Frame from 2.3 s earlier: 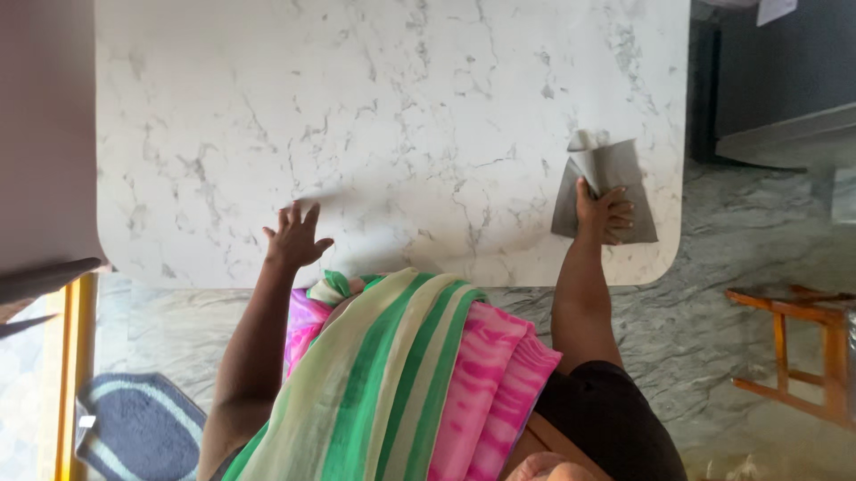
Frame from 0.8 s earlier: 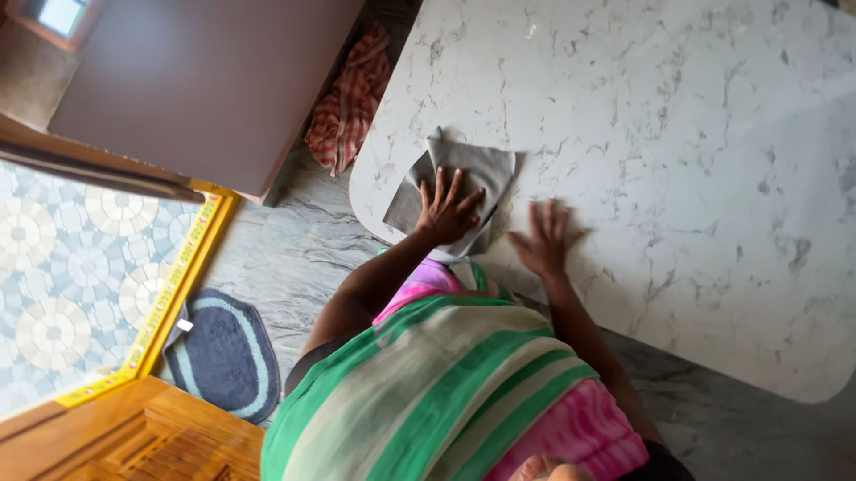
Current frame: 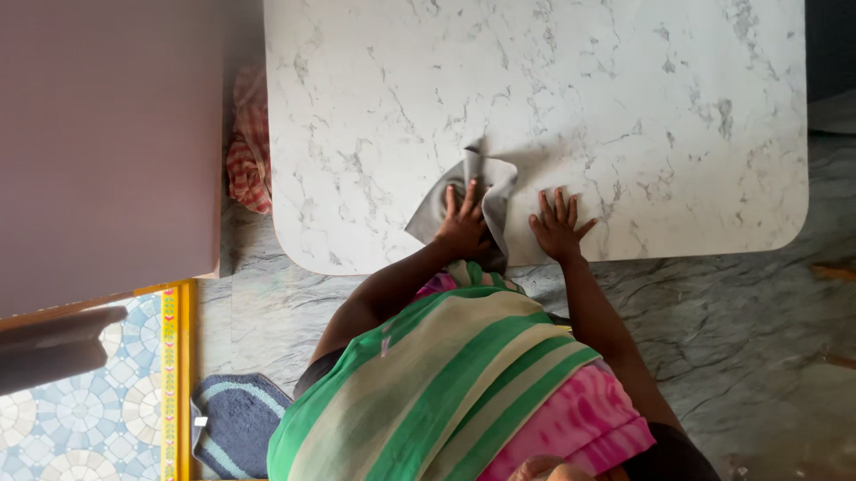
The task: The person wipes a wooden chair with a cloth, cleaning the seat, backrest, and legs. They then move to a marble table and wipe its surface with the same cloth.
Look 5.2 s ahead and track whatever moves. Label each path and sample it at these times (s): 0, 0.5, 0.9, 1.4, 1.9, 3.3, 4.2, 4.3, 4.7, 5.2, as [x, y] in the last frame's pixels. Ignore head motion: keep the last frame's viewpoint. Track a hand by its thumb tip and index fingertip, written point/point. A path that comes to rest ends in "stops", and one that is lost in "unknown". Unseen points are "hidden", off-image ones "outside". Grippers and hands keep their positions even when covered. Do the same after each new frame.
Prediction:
grey cleaning cloth: [464, 204] [409, 202] [481, 199] [700, 210] [750, 97] [743, 75] [473, 174] [476, 155] [443, 14] [316, 36]
left hand: [490, 239]/[488, 204] [417, 215]/[409, 181] [392, 215]/[382, 191] [556, 159]/[559, 128] [558, 129]/[546, 98] [564, 127]/[549, 97] [509, 197]/[489, 158] [514, 177]/[498, 135] [487, 33]/outside [357, 27]/[315, 7]
right hand: [529, 218]/[541, 192] [422, 225]/[415, 196] [471, 243]/[478, 205] [664, 214]/[702, 200] [720, 97]/[754, 85] [693, 105]/[731, 63] [516, 148]/[524, 124] [530, 145]/[542, 118] [531, 155]/[545, 124] [531, 153]/[546, 122]

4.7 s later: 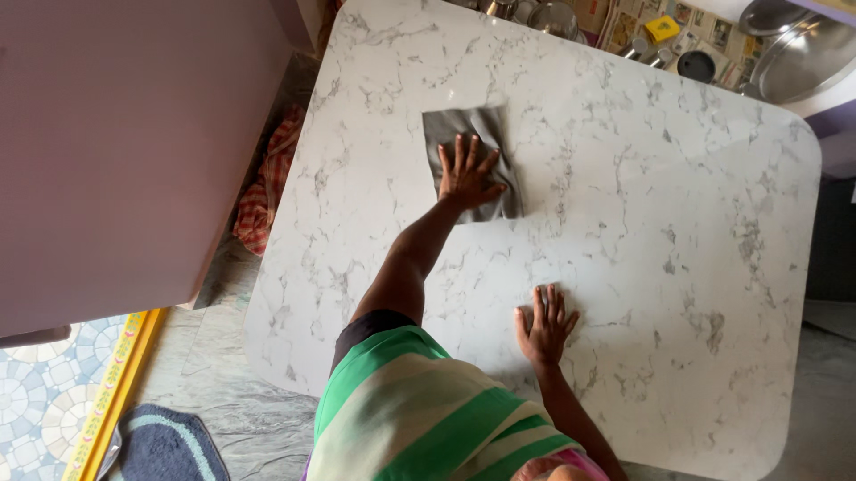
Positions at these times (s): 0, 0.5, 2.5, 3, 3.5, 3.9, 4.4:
grey cleaning cloth: [469, 163] [346, 155] [390, 335] [391, 335] [390, 335] [422, 332] [513, 348]
left hand: [504, 191]/[495, 151] [385, 158]/[353, 130] [421, 358]/[404, 322] [418, 354]/[404, 318] [418, 350]/[404, 315] [453, 343]/[433, 308] [538, 377]/[532, 335]

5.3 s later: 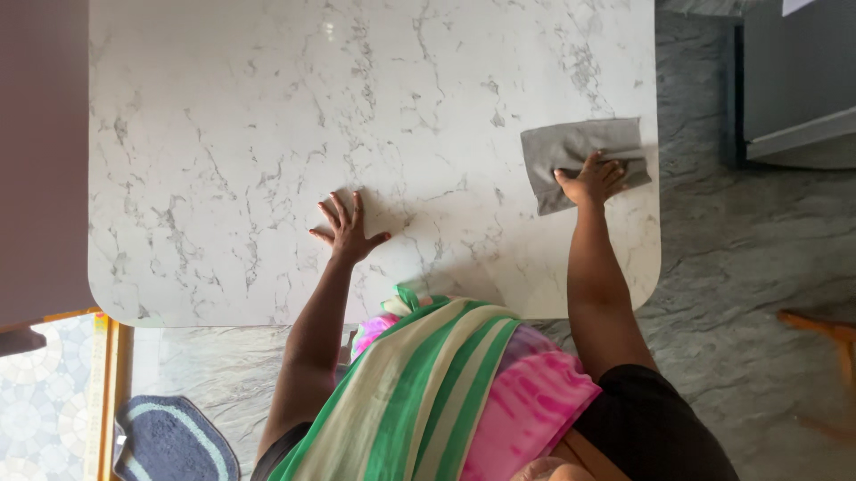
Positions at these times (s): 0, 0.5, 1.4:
grey cleaning cloth: [584, 163] [347, 148] [595, 234]
right hand: [548, 170]/[597, 145] [349, 185]/[334, 133] [554, 267]/[603, 215]

